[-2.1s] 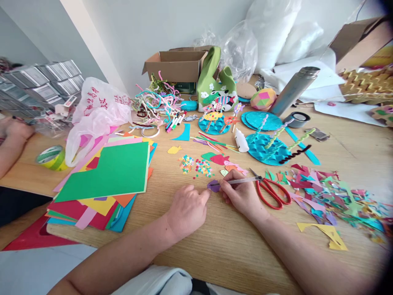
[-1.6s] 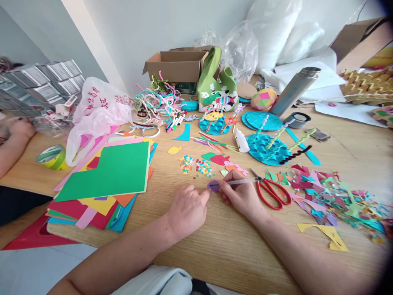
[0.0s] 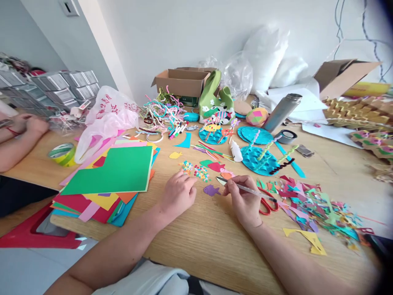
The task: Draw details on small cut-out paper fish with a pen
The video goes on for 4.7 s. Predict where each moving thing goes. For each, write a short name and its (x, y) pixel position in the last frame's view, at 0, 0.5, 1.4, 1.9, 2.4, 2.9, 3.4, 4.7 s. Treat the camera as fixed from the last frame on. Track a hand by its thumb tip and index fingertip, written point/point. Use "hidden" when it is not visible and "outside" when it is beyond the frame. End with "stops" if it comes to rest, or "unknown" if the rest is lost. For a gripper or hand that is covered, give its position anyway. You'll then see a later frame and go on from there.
gray pen with black tip: (241, 187) (248, 200) (226, 200) (230, 204) (230, 203) (238, 202) (241, 195) (240, 200)
purple paper fish: (211, 190) (211, 190) (211, 190) (211, 190) (211, 190) (211, 190) (211, 190) (219, 197)
left hand: (189, 186)/(198, 182) (183, 175)/(190, 157) (175, 167)/(179, 151) (169, 159)/(169, 147) (155, 152)/(152, 142) (154, 152)/(150, 142) (157, 153)/(153, 142) (209, 206)/(222, 201)
right hand: (228, 178)/(231, 183) (238, 180)/(231, 175) (219, 195)/(211, 194) (224, 198)/(219, 198) (226, 197)/(221, 198) (232, 197)/(225, 196) (230, 192)/(230, 192) (233, 195)/(226, 193)

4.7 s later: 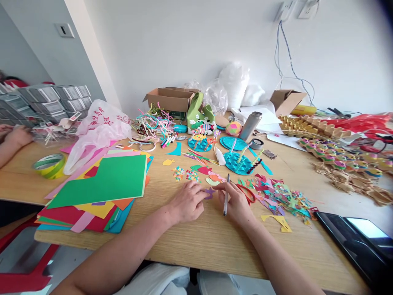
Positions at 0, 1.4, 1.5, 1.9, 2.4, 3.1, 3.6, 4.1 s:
gray pen with black tip: (227, 195) (226, 180) (223, 183) (227, 188) stops
right hand: (221, 191)/(215, 191) (235, 170)/(226, 177) (226, 175)/(221, 182) (216, 187)/(221, 190) stops

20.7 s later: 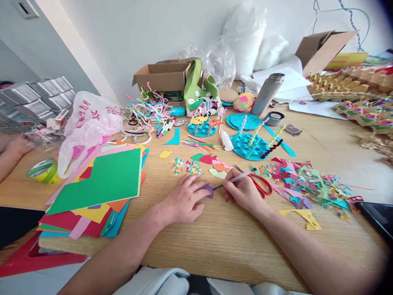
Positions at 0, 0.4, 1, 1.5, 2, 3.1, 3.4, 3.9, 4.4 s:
gray pen with black tip: (235, 179) (235, 179) (234, 179) (234, 179) (234, 179) (227, 189) (234, 189) (235, 195) (243, 189)
left hand: (202, 205)/(213, 194) (202, 205)/(212, 194) (202, 206)/(212, 194) (202, 205)/(212, 194) (202, 205)/(212, 194) (209, 206)/(207, 199) (205, 199)/(200, 196) (198, 187)/(195, 191) (206, 202)/(203, 201)
right hand: (221, 184)/(227, 185) (222, 184)/(227, 185) (222, 185)/(227, 185) (223, 185)/(227, 185) (221, 185)/(227, 186) (219, 186)/(214, 188) (224, 185)/(220, 187) (223, 189)/(214, 189) (227, 183)/(225, 180)

